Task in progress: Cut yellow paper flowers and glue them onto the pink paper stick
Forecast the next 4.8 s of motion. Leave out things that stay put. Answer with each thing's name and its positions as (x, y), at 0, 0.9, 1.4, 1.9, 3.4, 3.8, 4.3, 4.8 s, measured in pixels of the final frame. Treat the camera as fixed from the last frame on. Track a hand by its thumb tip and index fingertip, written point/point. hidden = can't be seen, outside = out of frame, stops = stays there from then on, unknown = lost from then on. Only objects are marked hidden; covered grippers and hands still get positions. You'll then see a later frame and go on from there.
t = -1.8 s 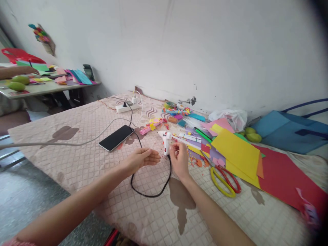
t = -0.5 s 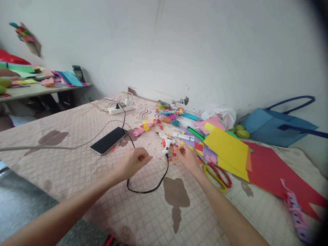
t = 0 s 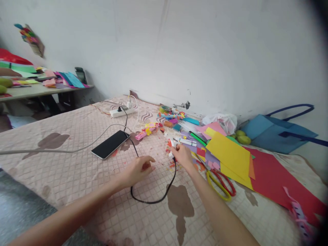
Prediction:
white hot glue gun: (173, 147) (193, 145) (194, 135) (179, 117) (160, 98) (148, 108) (148, 113) (148, 114)
left hand: (154, 167)/(155, 164) (171, 151)/(173, 154) (170, 156)/(171, 155) (161, 153)/(164, 152) (147, 137)/(147, 131) (133, 133)/(137, 129) (133, 134)/(135, 126) (134, 133)/(128, 139)
right hand: (172, 148)/(175, 154) (186, 149)/(188, 147) (185, 144)/(188, 144) (178, 126)/(181, 128) (157, 103)/(160, 105) (146, 109)/(148, 108) (145, 116)/(147, 115) (148, 115)/(148, 115)

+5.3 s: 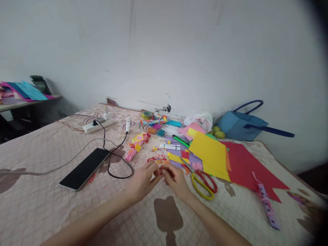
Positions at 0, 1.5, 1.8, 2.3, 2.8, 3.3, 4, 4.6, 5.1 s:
small yellow paper strip: (175, 158) (175, 158) (175, 158) (175, 158) (175, 158) (183, 158) (198, 158) (183, 168) (175, 169)
left hand: (159, 175)/(156, 177) (173, 175)/(177, 170) (171, 173)/(178, 169) (165, 165)/(160, 166) (157, 156)/(155, 161) (157, 157)/(155, 160) (151, 190)/(145, 196) (175, 166)/(176, 172) (174, 171)/(170, 174)
right hand: (163, 171)/(160, 170) (180, 167)/(182, 176) (188, 162)/(188, 173) (194, 159)/(197, 169) (174, 161)/(172, 158) (174, 158)/(171, 156) (206, 158)/(207, 158) (190, 182)/(187, 179) (181, 184)/(179, 178)

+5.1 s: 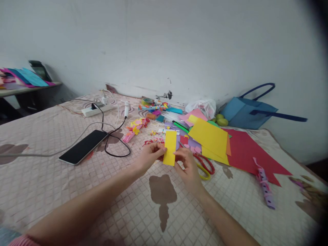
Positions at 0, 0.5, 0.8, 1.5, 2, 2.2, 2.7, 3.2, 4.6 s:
left hand: (169, 149)/(164, 152) (171, 160)/(170, 156) (171, 156)/(167, 157) (170, 155)/(166, 157) (171, 157)/(165, 157) (170, 155)/(164, 157) (169, 155)/(163, 156) (170, 155)/(163, 156) (170, 159)/(168, 156)

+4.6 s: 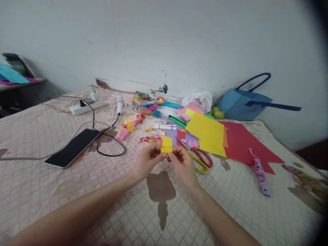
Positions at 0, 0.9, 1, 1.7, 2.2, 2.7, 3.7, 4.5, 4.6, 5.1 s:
left hand: (168, 156)/(165, 153) (167, 155)/(161, 154) (167, 154)/(161, 154) (166, 152)/(163, 153) (166, 153)/(161, 154) (166, 155)/(160, 148) (168, 155)/(164, 158) stops
right hand: (170, 154)/(171, 153) (168, 154)/(171, 156) (168, 155)/(171, 156) (170, 153)/(171, 155) (169, 154)/(171, 155) (170, 153)/(172, 152) (172, 151)/(171, 158) stops

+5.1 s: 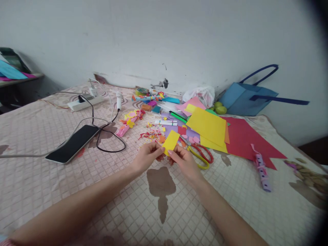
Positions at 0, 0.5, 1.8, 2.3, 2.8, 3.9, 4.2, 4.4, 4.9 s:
small yellow paper strip: (171, 142) (172, 144) (175, 143) (174, 145) (174, 144) (165, 157) (166, 157) (169, 153) (174, 150)
left hand: (167, 149)/(164, 154) (169, 152)/(164, 156) (169, 150)/(165, 155) (169, 153)/(164, 156) (169, 154)/(165, 157) (167, 149)/(163, 153) (169, 153)/(164, 156) (172, 156)/(168, 158) (171, 158)/(166, 157)
right hand: (169, 150)/(170, 156) (172, 152)/(173, 157) (172, 150)/(172, 155) (170, 152)/(171, 155) (171, 152)/(172, 156) (167, 157)/(167, 160) (171, 152)/(173, 156) (174, 149)/(177, 153) (176, 148)/(177, 149)

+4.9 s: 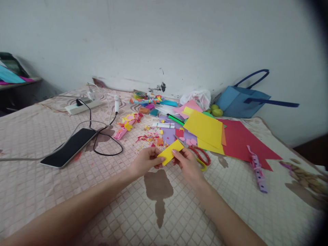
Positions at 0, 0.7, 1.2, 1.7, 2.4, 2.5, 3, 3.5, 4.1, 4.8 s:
small yellow paper strip: (171, 152) (170, 146) (160, 134) (157, 129) (155, 126) (155, 127) (158, 133) stops
scissors with yellow and red handles: (194, 154) (194, 154) (190, 153) (195, 143) (175, 164) (174, 164) stops
left hand: (168, 160)/(163, 159) (164, 152)/(160, 155) (155, 140)/(151, 143) (151, 137)/(147, 139) (149, 134)/(145, 136) (150, 134)/(146, 137) (152, 138)/(148, 139) stops
right hand: (173, 150)/(174, 151) (182, 144)/(180, 149) (190, 155)/(197, 152) (196, 147)/(197, 146) (172, 167)/(173, 170) (171, 168)/(171, 169) (173, 168)/(168, 170) (173, 170)/(167, 171) (172, 169)/(167, 171) (169, 169)/(168, 171)

